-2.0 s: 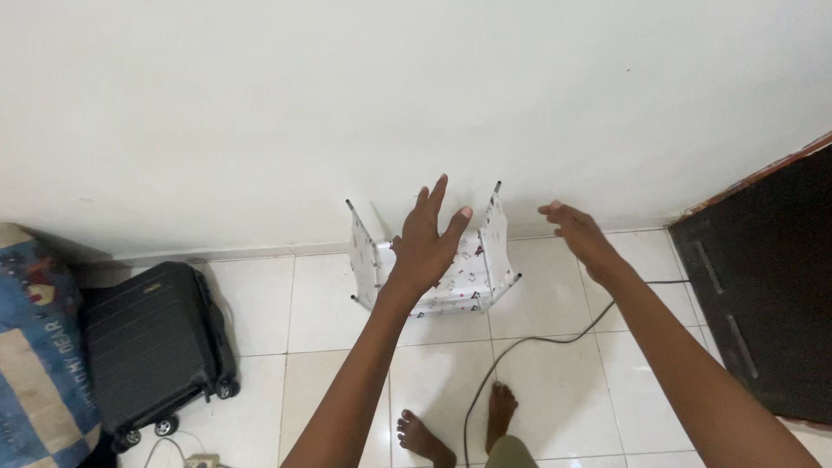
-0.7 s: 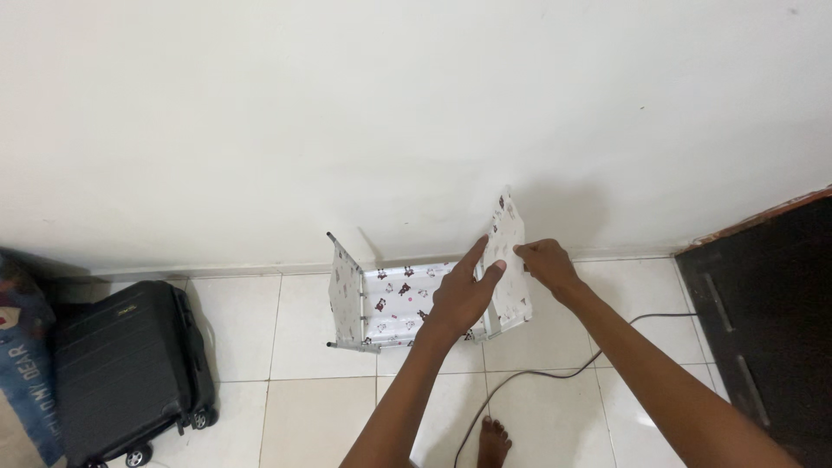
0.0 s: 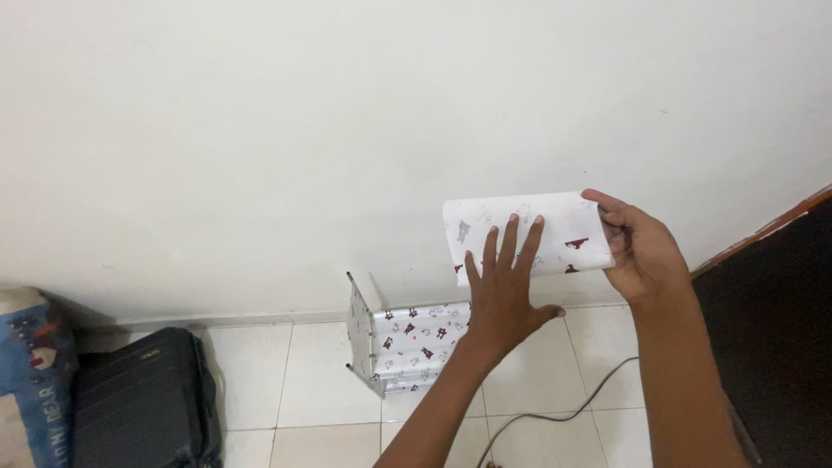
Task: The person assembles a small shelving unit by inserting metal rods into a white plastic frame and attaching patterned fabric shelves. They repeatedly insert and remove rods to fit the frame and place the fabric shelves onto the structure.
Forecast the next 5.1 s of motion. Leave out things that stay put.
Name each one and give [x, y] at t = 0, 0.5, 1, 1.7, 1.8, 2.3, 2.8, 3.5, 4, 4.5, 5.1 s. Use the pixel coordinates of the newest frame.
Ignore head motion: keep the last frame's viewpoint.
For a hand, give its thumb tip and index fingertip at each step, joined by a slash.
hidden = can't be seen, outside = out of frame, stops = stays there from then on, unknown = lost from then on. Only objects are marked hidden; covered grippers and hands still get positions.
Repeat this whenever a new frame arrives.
white bear-print fabric panel: [526, 237] [578, 195] [490, 271] [584, 308] [637, 318] outside outside hidden hidden hidden hidden
left hand: [559, 318]/[536, 225] [493, 201]/[495, 190] [446, 227]/[450, 233] [546, 279]/[535, 269] [562, 291]/[550, 283] [775, 430]/[752, 393] outside unknown
right hand: [606, 209]/[581, 194] [644, 212]/[696, 178] [601, 247]/[576, 245] [605, 350]/[577, 336] [654, 367]/[628, 352] outside outside unknown

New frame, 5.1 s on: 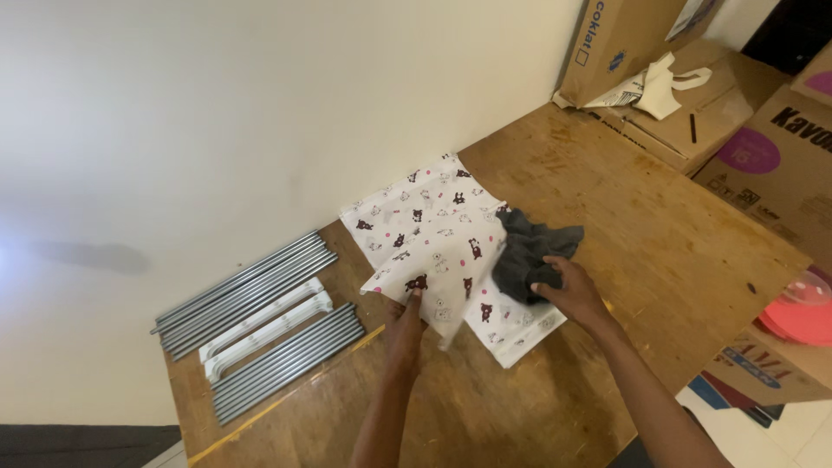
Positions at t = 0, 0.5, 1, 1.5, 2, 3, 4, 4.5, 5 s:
white bear-print fabric panel: [435, 270] [457, 254] [486, 271] [499, 263] [477, 267] [477, 267] [477, 267] hidden hidden
dark grey cloth: [530, 254] [531, 250] [567, 242] [572, 234] [566, 241] [519, 251] [447, 357] hidden hidden
left hand: [416, 294]/[414, 283] [436, 272]/[430, 258] [438, 284]/[428, 281] [462, 281]/[431, 244] [503, 317]/[490, 283] [492, 287]/[467, 253] outside outside unknown
right hand: [531, 288]/[542, 257] [522, 279]/[523, 246] [580, 248]/[592, 229] [584, 254]/[593, 225] [568, 269]/[572, 240] [505, 275]/[509, 241] [220, 440]/[216, 384] outside unknown

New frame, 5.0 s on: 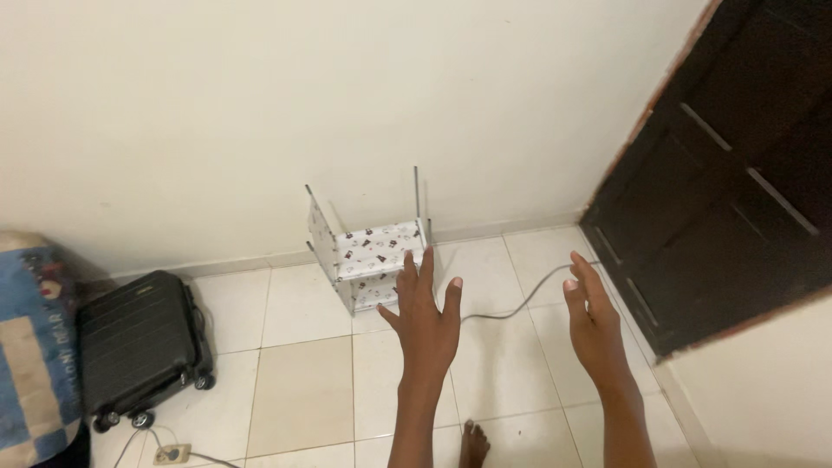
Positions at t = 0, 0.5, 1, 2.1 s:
left hand: [459, 280]/[429, 249] [391, 205]/[362, 192] [307, 203]/[292, 199] [317, 220]/[320, 221]
right hand: [570, 280]/[575, 254] [473, 183]/[474, 170] [378, 166]/[377, 164] [315, 207]/[320, 218]

